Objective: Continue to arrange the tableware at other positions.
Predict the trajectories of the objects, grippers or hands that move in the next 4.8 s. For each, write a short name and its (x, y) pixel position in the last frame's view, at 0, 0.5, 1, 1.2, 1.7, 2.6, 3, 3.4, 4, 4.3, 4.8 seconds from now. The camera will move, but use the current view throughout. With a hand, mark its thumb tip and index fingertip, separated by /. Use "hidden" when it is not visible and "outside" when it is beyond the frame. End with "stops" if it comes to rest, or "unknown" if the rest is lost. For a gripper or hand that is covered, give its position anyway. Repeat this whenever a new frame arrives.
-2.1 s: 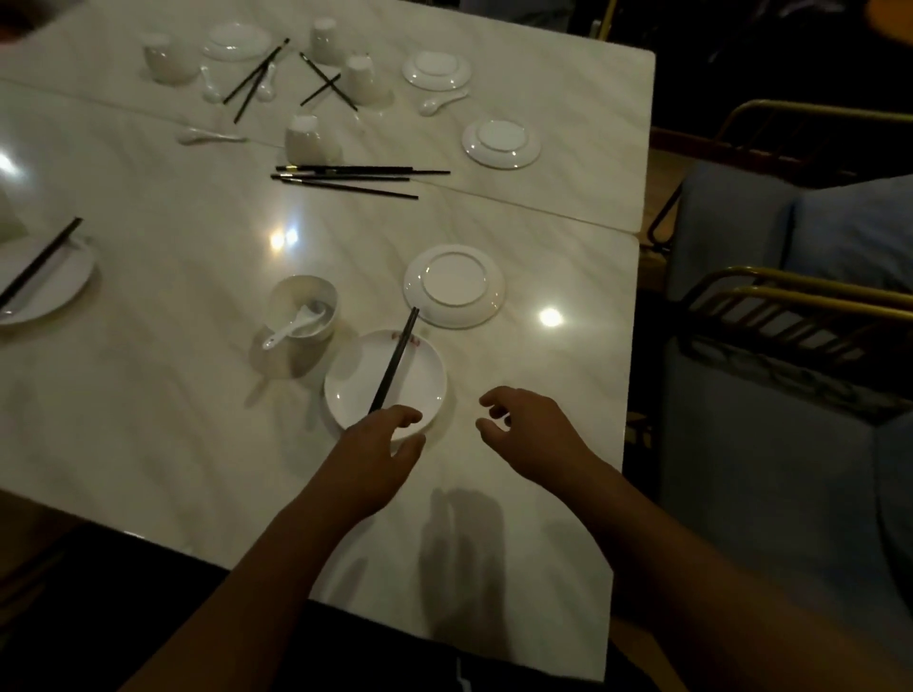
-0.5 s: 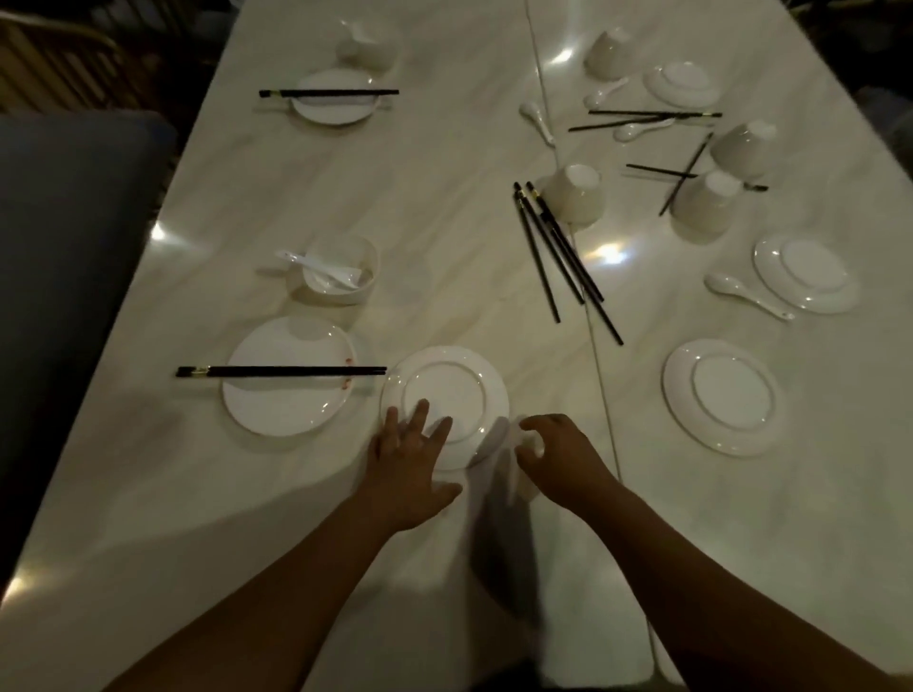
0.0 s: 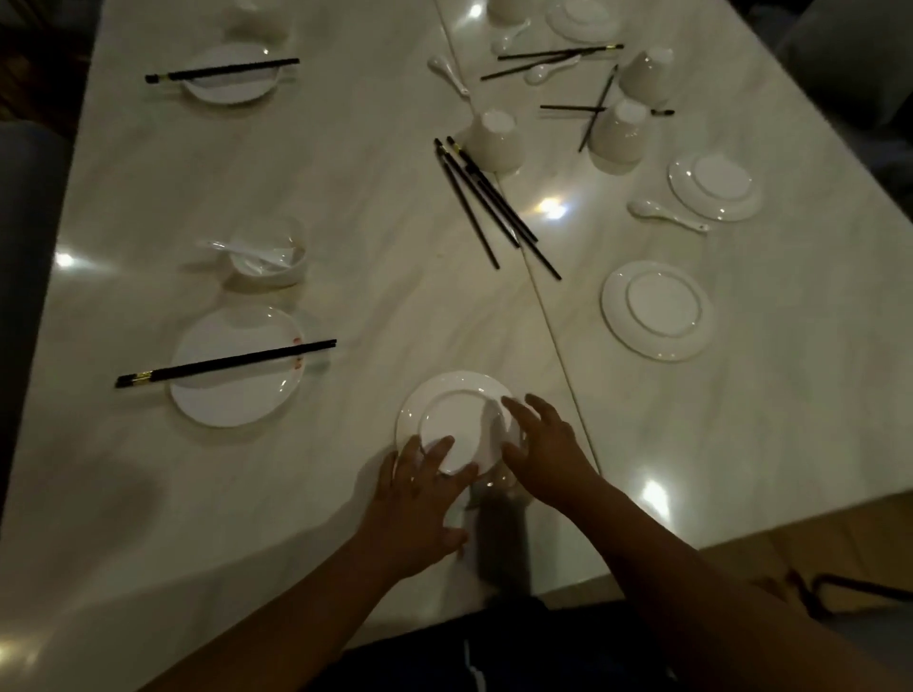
small white plate with red logo: (461, 428) (475, 491) (504, 519) (510, 519) (537, 425) (584, 396) (581, 398) (568, 398) stops
left hand: (469, 530)/(475, 456) (493, 608)/(494, 502) (518, 623)/(508, 558) (534, 621)/(520, 557) (521, 451)/(508, 422) (529, 388)/(535, 379) (542, 414)/(545, 396) (527, 412)/(532, 395) (517, 386)/(501, 376) (489, 338)/(480, 332) (471, 292)/(436, 254)
right hand: (495, 440)/(505, 400) (523, 509)/(508, 465) (562, 535)/(535, 496) (567, 535)/(542, 487) (592, 377)/(554, 395) (645, 371)/(632, 372) (647, 369)/(629, 359) (634, 368)/(618, 360) (623, 358)/(618, 340) (588, 299)/(581, 285) (489, 224)/(482, 219)

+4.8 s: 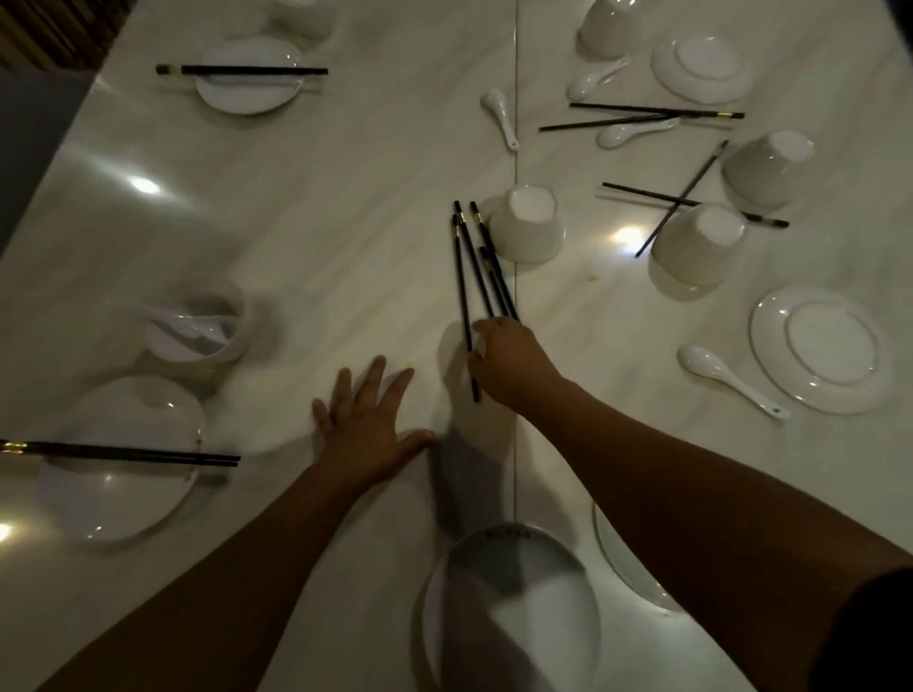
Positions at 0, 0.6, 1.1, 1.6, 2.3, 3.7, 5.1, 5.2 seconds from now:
pair of black chopsticks: (471, 290) (463, 303) (464, 380) (490, 448) (513, 519) (502, 592) (493, 617) (493, 617)
left hand: (432, 429)/(405, 364) (435, 428)/(404, 362) (395, 438)/(389, 395) (432, 496)/(435, 416) (518, 666)/(545, 654) outside (477, 535)/(478, 519) (487, 505)/(484, 485)
right hand: (478, 348)/(476, 332) (469, 326)/(470, 303) (486, 407)/(482, 380) (520, 475)/(492, 443) (554, 622)/(532, 629) (520, 654)/(518, 661) (611, 530)/(610, 513) (621, 501)/(620, 476)

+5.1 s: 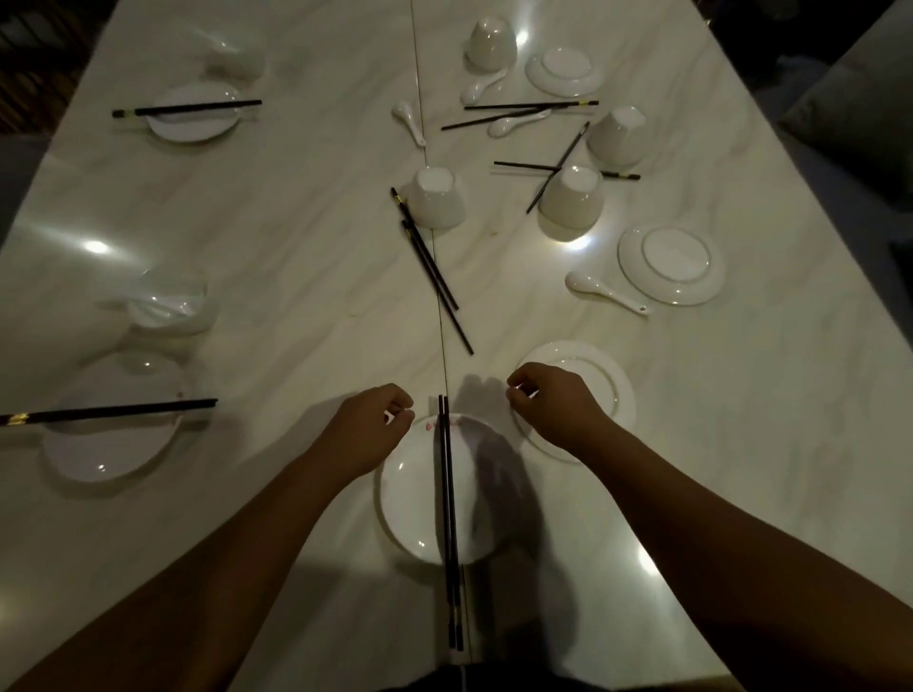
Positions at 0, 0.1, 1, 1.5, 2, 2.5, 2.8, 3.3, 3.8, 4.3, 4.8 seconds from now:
small white bowl: (435, 197) (435, 197) (428, 197) (477, 220) (457, 293) (382, 380) (376, 389) (374, 386) stops
left hand: (410, 410)/(411, 403) (416, 391)/(415, 381) (420, 335)/(402, 284) (419, 339)/(402, 284) (394, 317)/(397, 317) (338, 363)/(352, 350) (336, 373)/(348, 362) (338, 371)/(342, 358) (455, 328)/(457, 313) (534, 337)/(525, 320) (539, 337)/(530, 316)
right hand: (508, 389)/(510, 384) (516, 372)/(518, 360) (404, 203)/(416, 166) (453, 223)/(471, 184) (477, 263)/(462, 268) (418, 338)/(403, 356) (394, 366)/(393, 368) (393, 370)/(400, 367) (536, 330)/(543, 314) (623, 314)/(614, 289) (596, 313)/(598, 315)

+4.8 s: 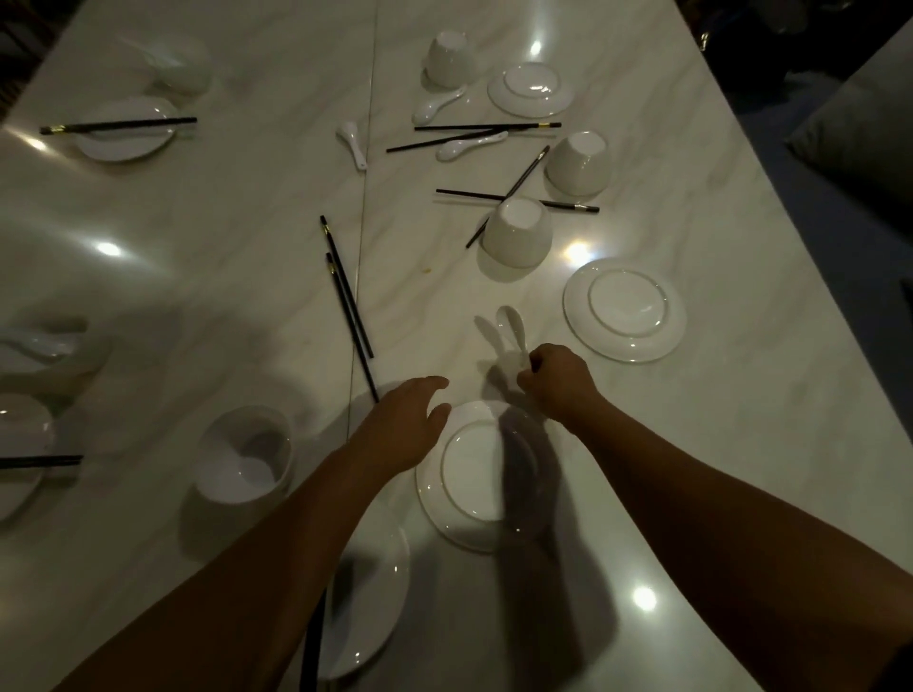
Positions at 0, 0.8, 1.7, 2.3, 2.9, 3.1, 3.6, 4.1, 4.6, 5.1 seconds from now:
white ceramic spoon: (516, 344) (252, 485) (243, 488) stops
small white plate with red logo: (488, 474) (488, 474) (488, 474) (488, 474) (490, 475) (501, 474) (525, 476) (758, 423) (878, 457) (786, 507)
left hand: (445, 403)/(444, 375) (186, 502)/(178, 465) (164, 512)/(169, 466) (445, 502)/(435, 450) (497, 487)/(435, 437) (499, 481)/(436, 436) (494, 459)/(473, 458) (800, 412)/(796, 444) outside (780, 537)/(753, 517)
right hand: (521, 374)/(525, 375) (242, 511)/(257, 487) (282, 505)/(296, 512) (527, 503)/(536, 470) (575, 534)/(561, 487) (566, 537)/(558, 502) (599, 500)/(592, 480) (834, 390)/(780, 415) outside/(903, 424) (792, 407)/(750, 433)

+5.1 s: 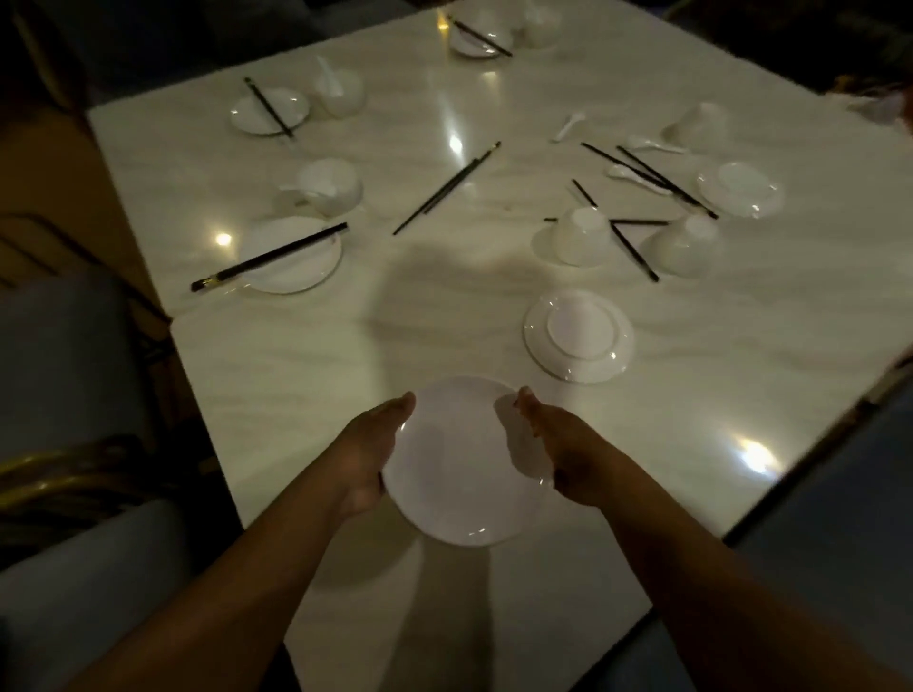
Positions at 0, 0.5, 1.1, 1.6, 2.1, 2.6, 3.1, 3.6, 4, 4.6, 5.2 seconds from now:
small white plate with red logo: (466, 461) (452, 400) (536, 407) (584, 411) (591, 407) (610, 393) (614, 384) (594, 392) (588, 396) (559, 410) (576, 403)
small white plate: (578, 335) (578, 335) (578, 335) (579, 323) (547, 293) stops
left hand: (413, 396)/(429, 404) (384, 392)/(398, 384) (489, 386)/(489, 387) (550, 394)/(559, 397) (559, 390)/(560, 392) (582, 377)/(576, 371) (586, 375)/(583, 377) (564, 400)/(561, 396) (558, 407)/(551, 399) (525, 426)/(514, 414) (548, 414)/(544, 407)
right hand: (520, 383)/(505, 408) (512, 357)/(491, 357) (586, 329)/(578, 345) (612, 345)/(587, 327) (573, 314)/(550, 291) (641, 324)/(636, 334) (665, 329)/(661, 335) (647, 338)/(642, 345) (640, 343)/(639, 350) (610, 358)/(609, 364) (628, 352)/(627, 355)

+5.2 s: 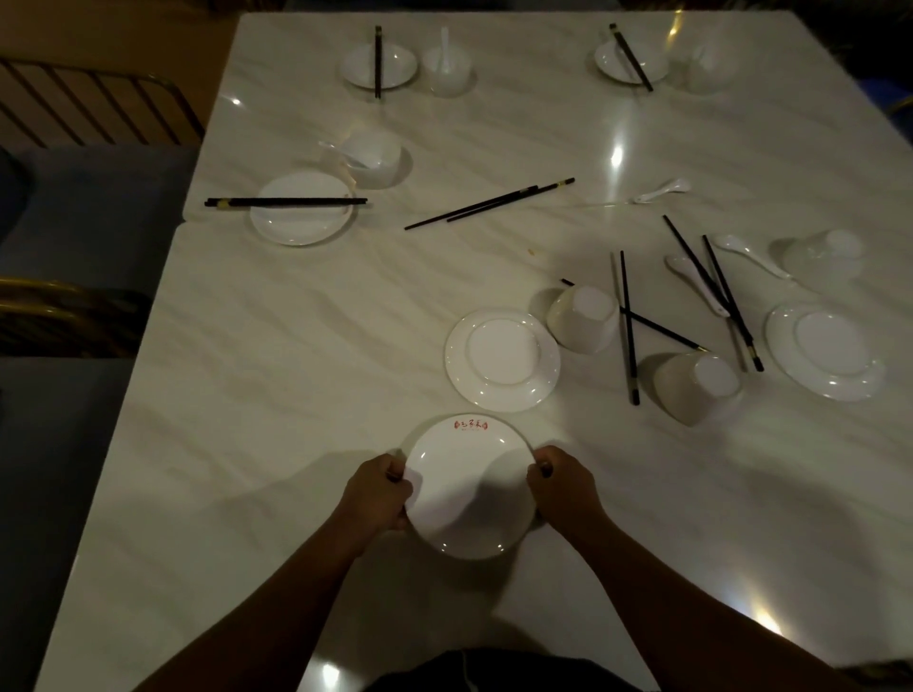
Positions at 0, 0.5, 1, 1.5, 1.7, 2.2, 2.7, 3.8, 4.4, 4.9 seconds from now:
pair of black chopsticks: (491, 203) (491, 203) (491, 203) (499, 216) (502, 221) (461, 157) (467, 383) (480, 491) (481, 482) (475, 480)
left hand: (404, 484)/(409, 475) (410, 398)/(405, 394) (440, 301)/(423, 269) (457, 293)/(429, 261) (457, 295)/(430, 261) (446, 262)/(435, 240) (424, 421)/(445, 419) (474, 503)/(475, 502) (477, 496)/(477, 498) (480, 498)/(473, 498)
right hand: (534, 467)/(530, 470) (541, 364)/(540, 361) (492, 236)/(481, 218) (488, 216)/(482, 210) (489, 217)/(486, 215) (457, 160)/(453, 166) (487, 372)/(484, 365) (482, 473)/(486, 469) (479, 463)/(481, 460) (472, 460)/(471, 469)

